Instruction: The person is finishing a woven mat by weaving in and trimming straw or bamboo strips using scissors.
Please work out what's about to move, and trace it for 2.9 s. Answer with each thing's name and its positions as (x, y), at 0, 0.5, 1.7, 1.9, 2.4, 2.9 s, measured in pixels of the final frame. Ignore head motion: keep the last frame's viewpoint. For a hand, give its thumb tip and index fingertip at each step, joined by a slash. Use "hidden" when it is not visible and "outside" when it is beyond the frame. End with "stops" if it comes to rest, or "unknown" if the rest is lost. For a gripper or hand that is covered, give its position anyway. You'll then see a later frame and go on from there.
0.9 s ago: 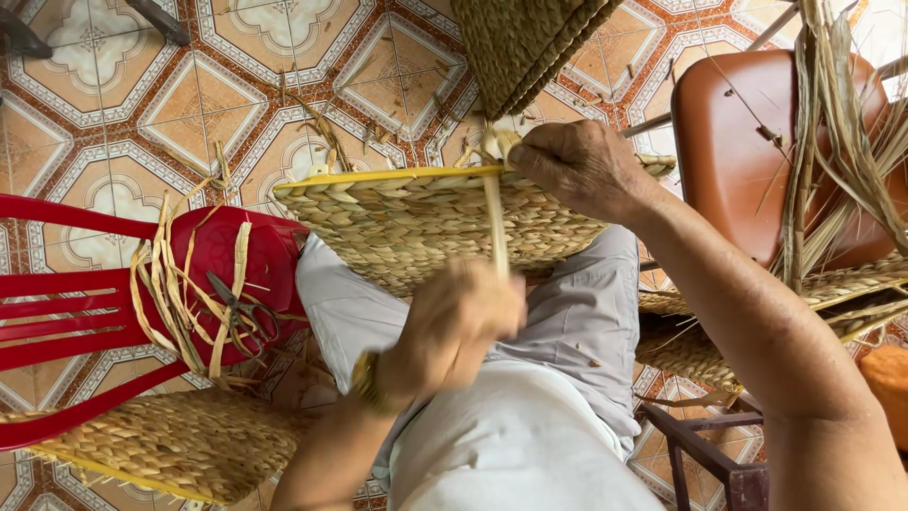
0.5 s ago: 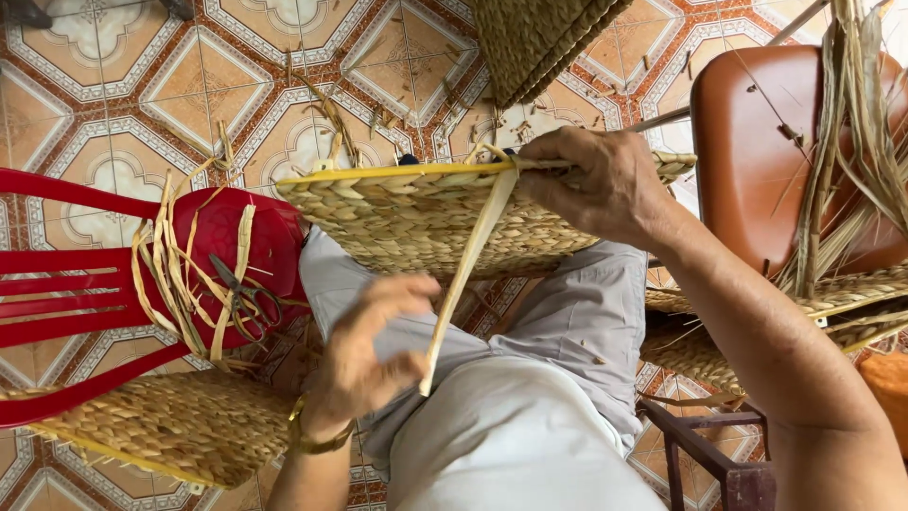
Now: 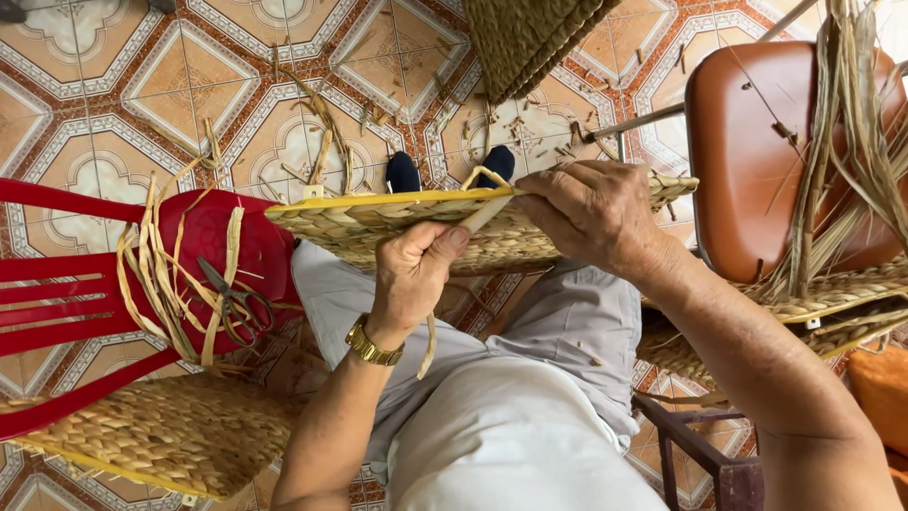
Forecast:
pale flat straw strip: (457, 238) (456, 238) (464, 116) (466, 85) (484, 132) (474, 125)
right hand: (518, 202)/(526, 188) (518, 217)/(523, 185) (495, 200)/(504, 158) (498, 192)/(508, 170) (505, 198)/(502, 170) (494, 196)/(484, 171)

